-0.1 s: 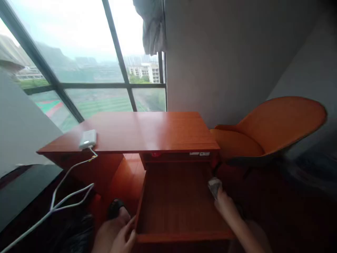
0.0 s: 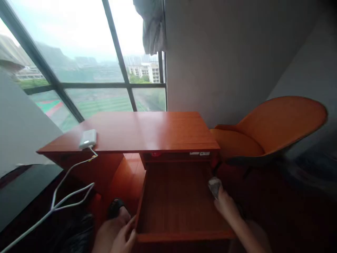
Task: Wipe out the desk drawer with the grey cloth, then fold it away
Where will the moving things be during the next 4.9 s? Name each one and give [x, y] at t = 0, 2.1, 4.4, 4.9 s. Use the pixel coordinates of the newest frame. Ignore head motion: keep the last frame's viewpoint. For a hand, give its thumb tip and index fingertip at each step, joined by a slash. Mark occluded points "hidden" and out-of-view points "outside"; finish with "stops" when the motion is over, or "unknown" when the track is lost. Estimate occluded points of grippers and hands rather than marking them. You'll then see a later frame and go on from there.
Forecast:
wooden desk drawer: [180, 202] [180, 202] [182, 202] [182, 187]
left hand: [136, 229]/[139, 221] [134, 229]/[137, 218] [136, 223]/[137, 213] [141, 198]/[143, 193]

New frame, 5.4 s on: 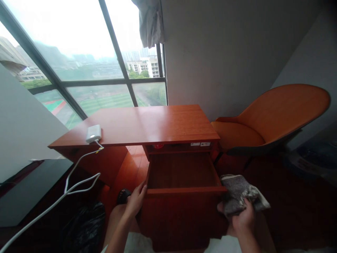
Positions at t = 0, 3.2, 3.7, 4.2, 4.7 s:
grey cloth: [242, 195] [204, 187] [147, 190] [160, 192] [204, 189]
wooden desk drawer: [183, 175] [178, 180] stops
right hand: [243, 199]/[242, 194] [202, 198]/[198, 186] [140, 203]/[141, 187] [161, 203]/[155, 189] [207, 199]/[197, 186]

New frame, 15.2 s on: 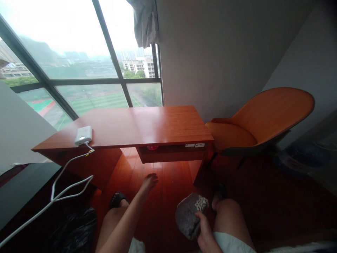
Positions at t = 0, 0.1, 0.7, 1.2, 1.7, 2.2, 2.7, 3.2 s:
grey cloth: hidden [189, 210] [179, 200] [183, 207] [181, 217] [184, 214] [179, 223] [168, 179]
left hand: [156, 176]/[156, 175] [163, 185]/[162, 185] [184, 211]/[182, 199] [180, 210]/[183, 203] [176, 206]/[180, 204] [184, 212]/[183, 204] [172, 201]/[182, 206] [165, 172]/[166, 167]

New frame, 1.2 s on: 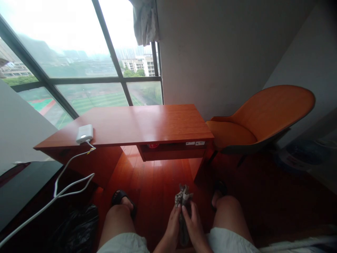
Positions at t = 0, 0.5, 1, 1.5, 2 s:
grey cloth: [183, 204] [182, 214] [184, 211] [179, 219] [169, 176]
left hand: [181, 206]/[183, 200] [177, 202]/[181, 201] [185, 209]/[183, 200] [172, 198]/[182, 202] [165, 169]/[167, 164]
right hand: [184, 209]/[186, 201] [190, 207]/[189, 200] [190, 207]/[188, 201] [190, 202]/[187, 201] [191, 208]/[190, 207]

